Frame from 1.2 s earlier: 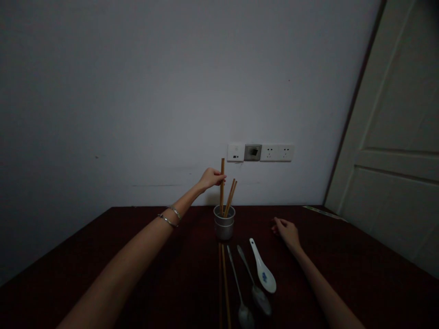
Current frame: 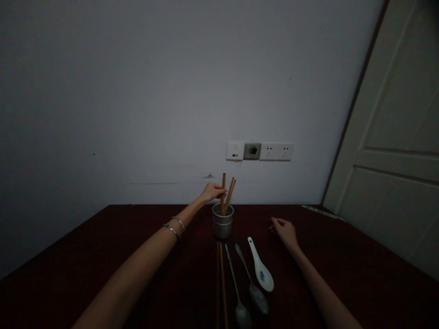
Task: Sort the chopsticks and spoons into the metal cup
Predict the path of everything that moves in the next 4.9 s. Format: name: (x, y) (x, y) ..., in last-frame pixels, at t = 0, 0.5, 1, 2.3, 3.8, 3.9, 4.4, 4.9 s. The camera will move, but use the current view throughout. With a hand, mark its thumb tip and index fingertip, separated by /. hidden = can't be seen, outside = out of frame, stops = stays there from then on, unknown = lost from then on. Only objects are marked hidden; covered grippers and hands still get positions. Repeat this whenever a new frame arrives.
pair of wooden chopsticks: (221, 283) (221, 283) (221, 283) (222, 301) (216, 305) (216, 304) (204, 285) (199, 284)
left hand: (227, 191)/(226, 195) (229, 194)/(228, 196) (215, 188)/(214, 186) (224, 258)/(215, 256) (225, 258)/(221, 257) (226, 254)/(221, 258) (218, 222)/(212, 230) (220, 221)/(213, 228)
right hand: (272, 218)/(270, 224) (272, 218)/(269, 223) (272, 219)/(269, 223) (269, 222)/(267, 223) (269, 222)/(266, 223) (270, 221)/(266, 222) (247, 197)/(242, 190) (225, 218)/(219, 198)

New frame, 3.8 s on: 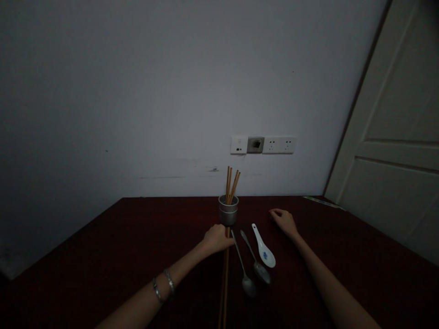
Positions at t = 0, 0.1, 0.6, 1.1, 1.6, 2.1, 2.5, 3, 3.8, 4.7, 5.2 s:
pair of wooden chopsticks: (225, 274) (226, 272) (222, 242) (222, 238) (226, 241) (231, 245) (238, 244) (240, 241) (236, 236) (220, 182) (223, 168)
left hand: (231, 241)/(227, 241) (232, 237)/(227, 241) (226, 207)/(220, 214) (227, 205)/(222, 212) (231, 211)/(227, 215) (238, 215)/(234, 219) (244, 221)/(242, 219) (246, 225)/(247, 229) (241, 219)/(240, 226) (221, 168)/(221, 171) (226, 154)/(224, 158)
right hand: (271, 211)/(269, 212) (272, 209)/(269, 211) (251, 186)/(246, 180) (233, 201)/(226, 184) (232, 198)/(229, 183) (235, 197)/(230, 190) (239, 196)/(234, 190) (238, 196)/(234, 191) (249, 184)/(241, 180) (281, 215)/(279, 215) (280, 215)/(279, 216)

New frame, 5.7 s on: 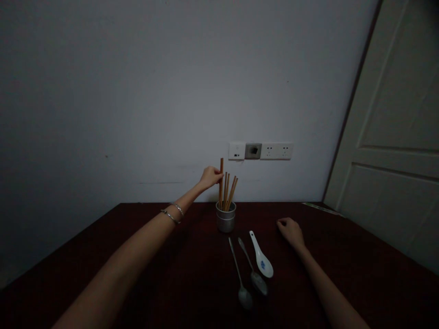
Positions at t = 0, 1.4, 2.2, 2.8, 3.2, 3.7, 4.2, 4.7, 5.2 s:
pair of wooden chopsticks: (221, 187) (222, 198) stops
long-handled metal spoon: (239, 275) (239, 275) (239, 275) (240, 275) (240, 275) (239, 274) (241, 253) (220, 224) (220, 221)
left hand: (223, 175)/(222, 180) (222, 192)/(223, 194) (211, 201)/(211, 198) (236, 273)/(250, 277) (233, 271)/(245, 276) (234, 272)/(234, 275) (234, 254)/(238, 254) (224, 222)/(225, 225) (224, 219)/(224, 224)
right hand: (279, 222)/(278, 223) (278, 223)/(277, 222) (279, 223)/(276, 222) (278, 224)/(274, 222) (278, 225)/(274, 222) (278, 225)/(274, 222) (278, 225)/(274, 222) (278, 225)/(274, 223) (264, 213)/(260, 211)

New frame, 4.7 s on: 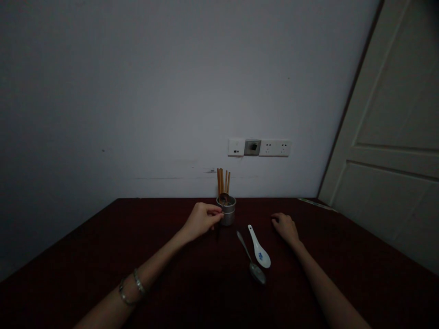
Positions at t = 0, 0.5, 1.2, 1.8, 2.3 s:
long-handled metal spoon: (221, 218) (222, 215) (225, 215) (229, 197) (229, 187)
left hand: (224, 216)/(225, 219) (224, 213)/(224, 218) (227, 217)/(228, 220) (212, 203)/(216, 206) (199, 210)/(203, 216)
right hand: (274, 219)/(271, 217) (262, 208)/(258, 206) (224, 210)/(224, 212) (229, 188)/(229, 190) (230, 175)/(230, 177)

